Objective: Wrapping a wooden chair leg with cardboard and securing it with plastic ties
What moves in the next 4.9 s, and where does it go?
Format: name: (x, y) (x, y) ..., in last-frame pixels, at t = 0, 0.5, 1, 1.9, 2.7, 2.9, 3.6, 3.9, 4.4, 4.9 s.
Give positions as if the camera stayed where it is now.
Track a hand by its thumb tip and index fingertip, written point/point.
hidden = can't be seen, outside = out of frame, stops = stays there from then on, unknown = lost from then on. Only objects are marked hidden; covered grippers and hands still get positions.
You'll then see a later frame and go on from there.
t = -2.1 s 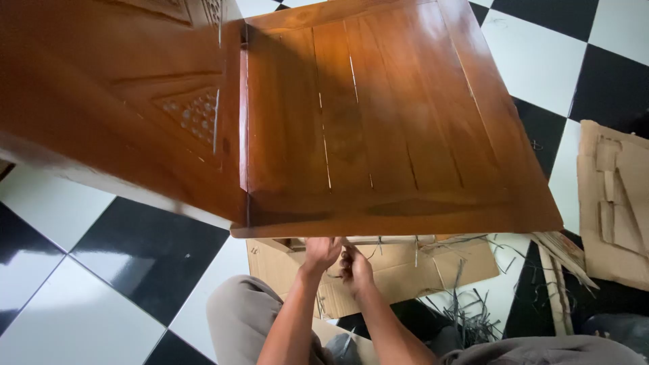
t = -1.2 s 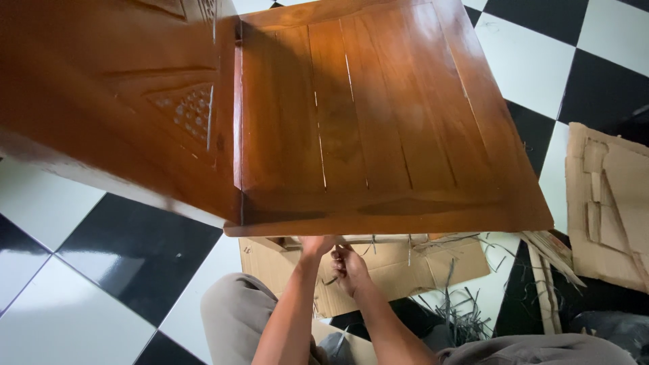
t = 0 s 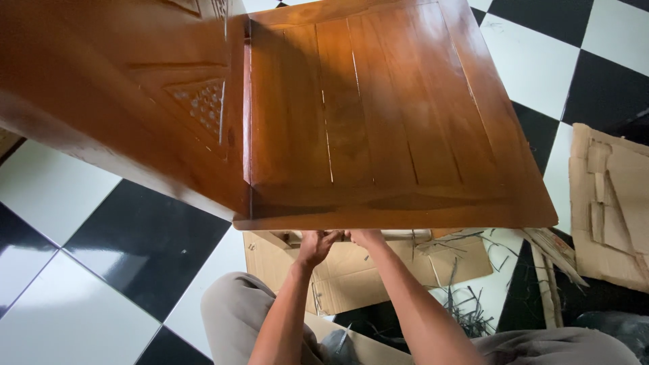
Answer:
left hand: (339, 234)/(341, 234) (336, 230)/(333, 226) (335, 236)/(334, 221) (338, 235)/(336, 232) (344, 241)/(343, 234) (343, 242)/(345, 238) (341, 240)/(338, 231) stops
right hand: (350, 218)/(347, 225) (358, 225)/(351, 240) (348, 253)/(352, 242) (340, 250)/(338, 258) (348, 250)/(351, 251) (342, 250)/(346, 249) (340, 247)/(344, 243) (340, 239)/(344, 236) (345, 236)/(351, 234) (345, 241)/(348, 241)

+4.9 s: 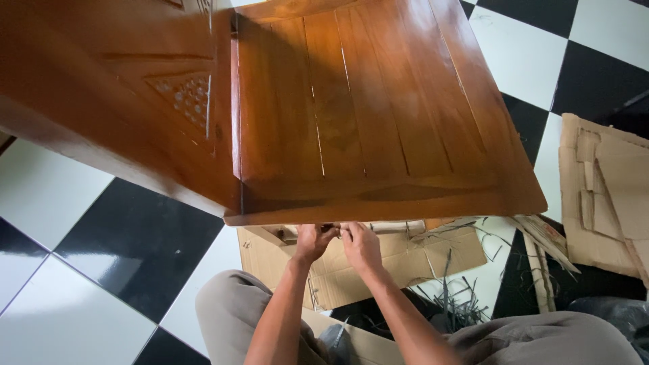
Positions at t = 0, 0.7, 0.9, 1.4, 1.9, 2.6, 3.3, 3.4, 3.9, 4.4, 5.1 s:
left hand: (337, 232)/(334, 227) (336, 236)/(336, 230) (337, 235)/(337, 229) (329, 219)/(327, 215) (326, 221)/(321, 216) (328, 220)/(329, 212) (334, 229)/(331, 226) stops

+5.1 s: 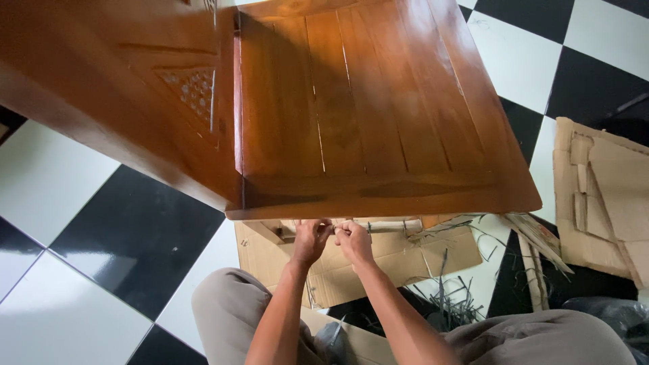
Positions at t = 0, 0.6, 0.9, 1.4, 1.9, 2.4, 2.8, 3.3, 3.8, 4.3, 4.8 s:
black plastic tie: hidden hidden hidden hidden hidden hidden hidden hidden hidden (416, 290) (422, 274)
left hand: (331, 228)/(331, 226) (331, 228)/(332, 229) (330, 227)/(331, 228) (329, 228)/(330, 229) (327, 228)/(327, 229) (327, 224)/(326, 225) (328, 224)/(327, 224) (339, 227)/(340, 218) (414, 276)/(414, 274) (405, 285)/(404, 282) (414, 275)/(409, 275)
right hand: (335, 231)/(333, 230) (334, 231)/(333, 229) (338, 233)/(337, 233) (341, 239)/(341, 238) (342, 241)/(343, 242) (339, 247)/(341, 250) (344, 255)/(344, 256) (365, 270)/(366, 273) (411, 291)/(408, 289) (434, 295)/(430, 291) (430, 275)/(431, 268)

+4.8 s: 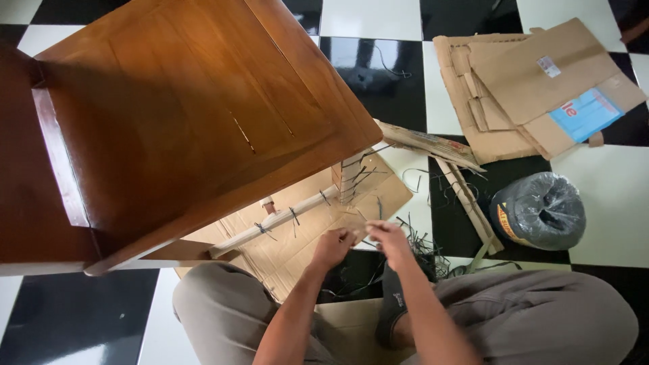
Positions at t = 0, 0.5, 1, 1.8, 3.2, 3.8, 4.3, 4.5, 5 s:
black plastic tie: (362, 232) (330, 245) (293, 246) (255, 249) (239, 243) (223, 234) (225, 234) (228, 234) (237, 233)
left hand: (354, 237)/(353, 239) (320, 236)/(321, 238) (291, 245)/(292, 244) (226, 231)/(229, 231) (218, 232)/(227, 249) (221, 238)/(225, 236) (228, 237)/(232, 237) (232, 239)/(234, 242) (232, 235)/(232, 236)
right hand: (368, 230)/(369, 222) (342, 256)/(345, 253) (300, 247)/(300, 253) (265, 248)/(268, 255) (243, 249)/(239, 249) (220, 226)/(225, 233) (224, 221)/(232, 227) (228, 217)/(232, 226) (249, 216)/(254, 225)

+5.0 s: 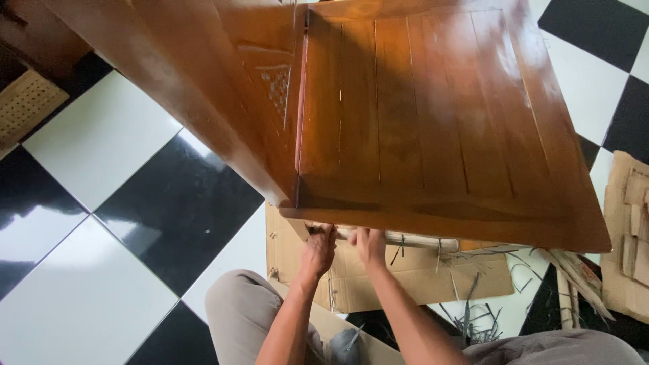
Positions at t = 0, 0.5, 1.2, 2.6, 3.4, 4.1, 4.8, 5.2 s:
right hand: (356, 228)/(354, 238) (334, 254)/(337, 236) (327, 254)/(329, 247) (340, 242)/(337, 242) (340, 237)/(340, 238) (340, 237)/(338, 238) (342, 240)/(343, 241) (341, 244)/(343, 245)

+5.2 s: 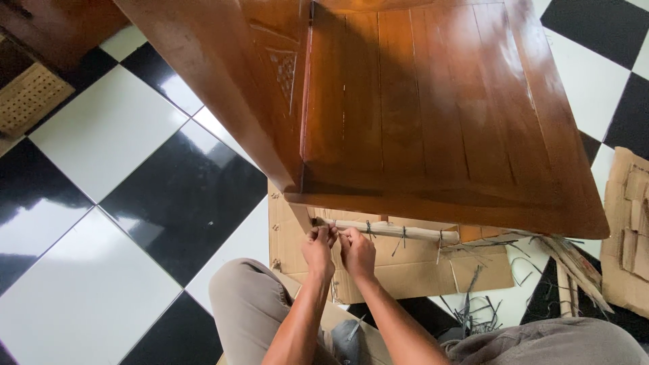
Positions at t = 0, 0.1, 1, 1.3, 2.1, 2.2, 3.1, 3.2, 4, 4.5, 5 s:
right hand: (340, 238)/(341, 239) (339, 237)/(341, 238) (333, 229)/(331, 228) (335, 227)/(333, 227) (334, 228)/(334, 227) (334, 228)/(338, 228) (336, 230)/(334, 229) (337, 231)/(334, 229) (335, 234)/(332, 229) (332, 234)/(329, 229) (340, 234)/(341, 234)

